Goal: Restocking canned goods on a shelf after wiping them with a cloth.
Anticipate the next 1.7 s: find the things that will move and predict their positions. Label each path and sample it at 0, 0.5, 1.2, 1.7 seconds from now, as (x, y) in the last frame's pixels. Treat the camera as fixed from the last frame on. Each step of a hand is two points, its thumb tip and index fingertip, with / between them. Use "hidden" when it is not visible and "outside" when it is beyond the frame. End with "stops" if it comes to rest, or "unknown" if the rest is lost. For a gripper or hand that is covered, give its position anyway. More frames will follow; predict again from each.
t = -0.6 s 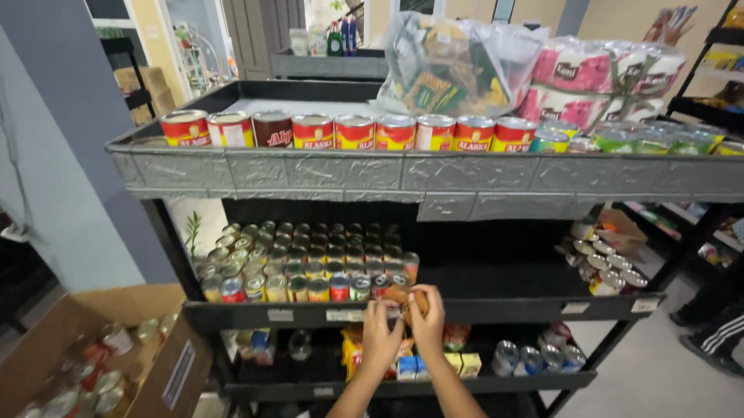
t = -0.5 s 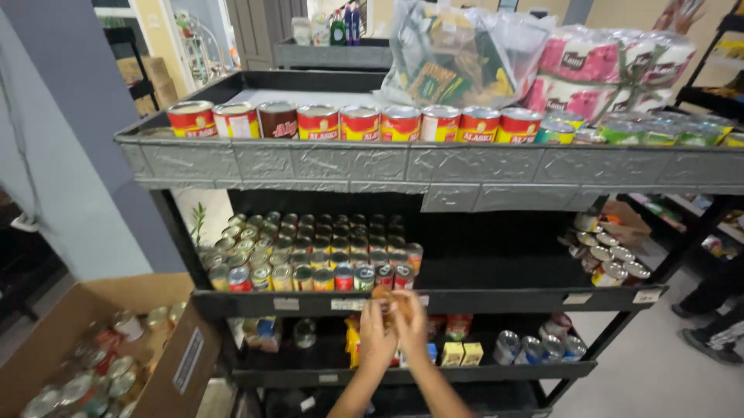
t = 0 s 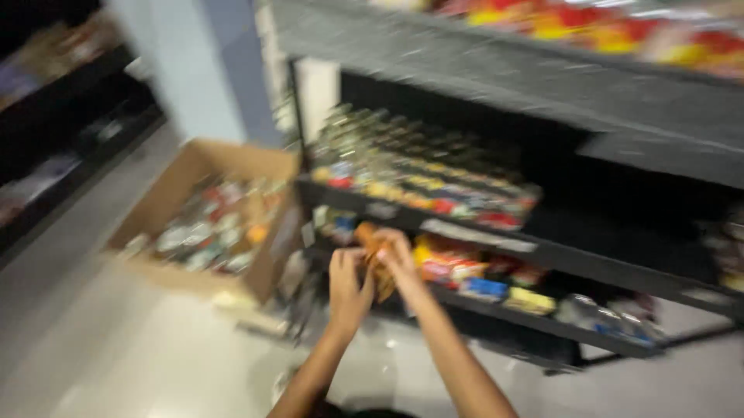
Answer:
orange cloth: (375, 258) (279, 222) (285, 237) (254, 222)
left hand: (370, 266)/(364, 253) (253, 291)/(253, 283) (266, 293)/(264, 275) (263, 294)/(275, 261)
right hand: (381, 253)/(379, 239) (283, 229)/(279, 208) (286, 236)/(292, 225) (258, 220)/(259, 210)

